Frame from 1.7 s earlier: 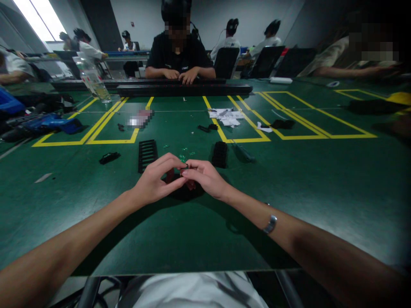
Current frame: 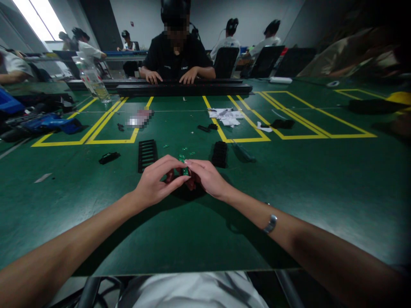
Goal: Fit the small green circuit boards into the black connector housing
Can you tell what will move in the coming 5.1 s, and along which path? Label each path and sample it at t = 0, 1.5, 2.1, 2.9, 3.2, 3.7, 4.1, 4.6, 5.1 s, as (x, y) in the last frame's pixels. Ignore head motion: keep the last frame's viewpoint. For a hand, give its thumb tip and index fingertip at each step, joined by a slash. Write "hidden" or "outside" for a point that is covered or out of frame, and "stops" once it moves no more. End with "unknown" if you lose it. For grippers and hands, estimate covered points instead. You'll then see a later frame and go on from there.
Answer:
right hand: (185, 161)/(188, 177) (185, 160)/(186, 174) (185, 160)/(186, 174) (183, 171)/(185, 175) (182, 171)/(181, 174) (183, 172)/(177, 171) (181, 172)/(177, 170) (176, 180)/(178, 180) (175, 180)/(179, 183)

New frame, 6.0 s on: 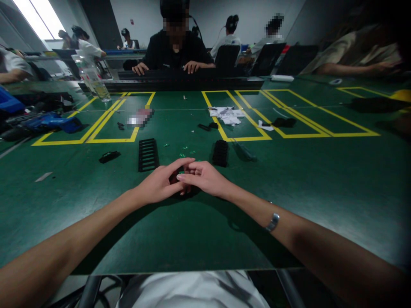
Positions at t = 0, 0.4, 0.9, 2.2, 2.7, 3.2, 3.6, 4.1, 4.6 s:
left hand: (187, 184)/(196, 161) (187, 183)/(195, 161) (189, 185)/(194, 162) (188, 178)/(187, 159) (187, 178)/(187, 166) (187, 177)/(186, 166) stops
right hand: (177, 178)/(183, 183) (176, 177)/(183, 183) (177, 179)/(175, 180) (187, 157)/(184, 172) stops

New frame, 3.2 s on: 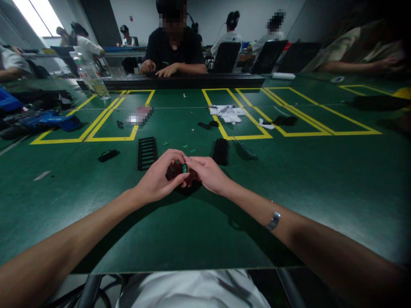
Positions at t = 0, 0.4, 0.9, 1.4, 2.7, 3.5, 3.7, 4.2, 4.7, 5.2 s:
right hand: (184, 159)/(185, 171) (183, 159)/(184, 172) (184, 159)/(182, 170) (184, 157)/(183, 169) (184, 158)/(184, 169) (184, 158)/(182, 168) (184, 158)/(183, 168) (187, 154)/(187, 168) (188, 155)/(189, 169) (182, 169)/(180, 171)

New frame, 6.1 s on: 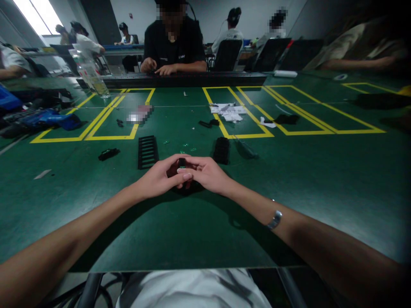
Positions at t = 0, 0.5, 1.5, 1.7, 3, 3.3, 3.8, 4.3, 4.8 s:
left hand: (190, 178)/(194, 161) (188, 176)/(195, 156) (188, 177)/(195, 156) (188, 177)/(196, 156) (187, 174)/(186, 159) stops
right hand: (179, 171)/(174, 170) (179, 171)/(175, 172) (179, 172)/(177, 174) (179, 171)/(177, 174) (188, 153)/(186, 168) (186, 157)/(185, 169) (185, 158)/(184, 170) (182, 159)/(181, 170) (180, 162)/(179, 171)

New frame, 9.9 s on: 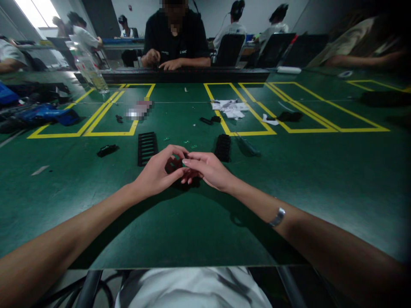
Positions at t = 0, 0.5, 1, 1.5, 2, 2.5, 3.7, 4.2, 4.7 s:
left hand: (186, 170)/(185, 160) (186, 170)/(185, 160) (189, 175)/(188, 154) (191, 174)/(195, 156) (192, 172)/(196, 161) (191, 172)/(198, 157) (191, 174)/(194, 154) (187, 170)/(187, 156) (187, 171)/(186, 159)
right hand: (182, 162)/(180, 165) (180, 164)/(180, 167) (180, 165)/(180, 167) (178, 170)/(175, 168) (179, 168)/(174, 166) (179, 168)/(175, 166) (179, 166)/(179, 171) (188, 150)/(182, 163) (185, 154)/(187, 167)

